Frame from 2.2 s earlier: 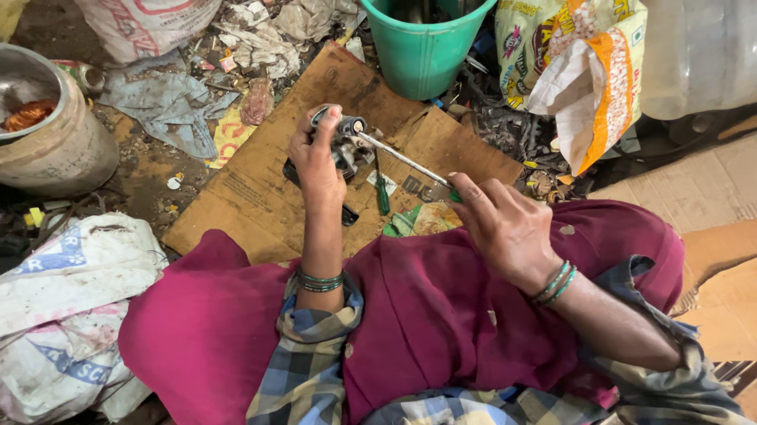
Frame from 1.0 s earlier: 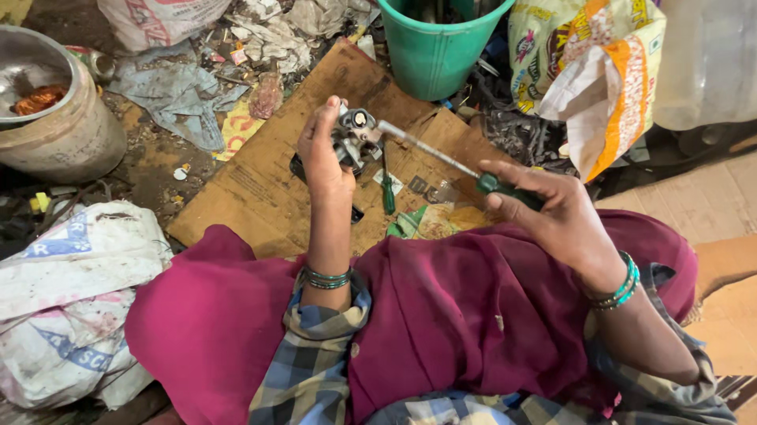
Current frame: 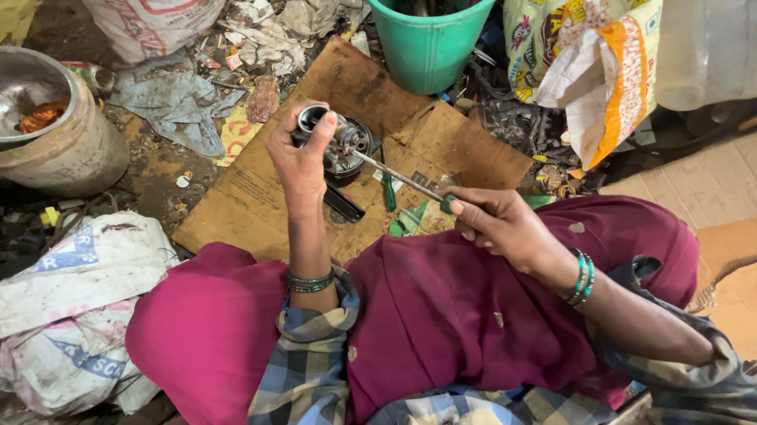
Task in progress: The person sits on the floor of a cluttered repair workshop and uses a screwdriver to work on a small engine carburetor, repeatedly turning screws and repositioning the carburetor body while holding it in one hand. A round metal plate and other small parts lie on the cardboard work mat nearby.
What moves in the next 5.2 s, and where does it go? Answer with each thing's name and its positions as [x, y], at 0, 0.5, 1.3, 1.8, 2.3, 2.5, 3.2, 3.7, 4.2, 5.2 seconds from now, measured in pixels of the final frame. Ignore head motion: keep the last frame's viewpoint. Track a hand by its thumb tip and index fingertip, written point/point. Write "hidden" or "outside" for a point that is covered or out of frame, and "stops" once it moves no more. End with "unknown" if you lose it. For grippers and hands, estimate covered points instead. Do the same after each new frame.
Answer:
long green-handled screwdriver: [423, 190] [422, 182] [427, 186] [433, 183] [421, 184] [413, 194] [440, 185] [432, 184] [433, 183] [425, 192]
left hand: [331, 114]/[323, 108] [338, 116]/[331, 111] [322, 114]/[324, 106] [326, 111]/[324, 107] [316, 118]/[311, 115] [314, 121]/[310, 116] [330, 110]/[325, 104] [330, 110]/[325, 103] [340, 110]/[333, 105] [332, 110]/[325, 104]
right hand: [457, 205]/[441, 195] [455, 205]/[451, 184] [459, 204]/[462, 217] [452, 209]/[463, 183] [457, 203]/[448, 191] [443, 215]/[431, 213] [472, 206]/[460, 184] [465, 208]/[461, 169] [455, 214]/[459, 182] [453, 204]/[432, 208]

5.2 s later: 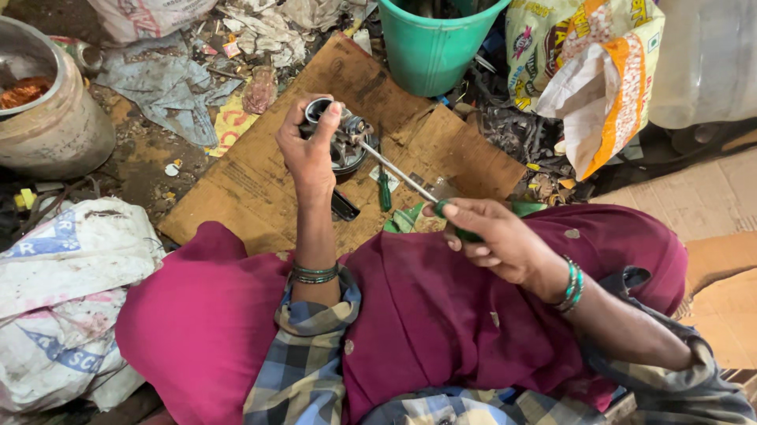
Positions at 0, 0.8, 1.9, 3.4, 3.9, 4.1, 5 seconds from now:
small metal carburetor: [338, 130] [335, 136] [347, 136] [347, 140] [354, 143] [351, 141] [345, 138]
long green-handled screwdriver: [423, 194] [401, 165] [412, 170] [417, 163] [422, 167] [422, 170] [415, 172]
left hand: [334, 106]/[328, 100] [327, 111]/[326, 110] [340, 106]/[338, 107] [340, 112]/[339, 110] [362, 121]/[355, 124] [352, 117]/[349, 120] [339, 112]/[337, 111]
right hand: [451, 207]/[429, 210] [420, 180]/[408, 173] [436, 200]/[421, 176] [443, 171]/[430, 156] [439, 166]/[439, 143] [447, 163]/[438, 167] [437, 165]/[425, 180]

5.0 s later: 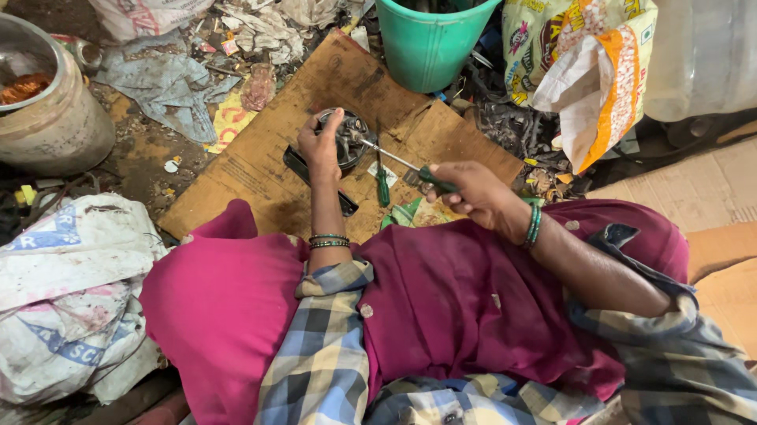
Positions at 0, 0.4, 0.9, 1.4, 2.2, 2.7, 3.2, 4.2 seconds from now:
right hand: [435, 160]/[423, 176] [421, 191]/[421, 166] [429, 174]/[420, 175] [424, 169]/[428, 146] [436, 162]/[426, 159] [416, 188]/[416, 166] [429, 181]/[422, 161] [421, 173]/[423, 151]

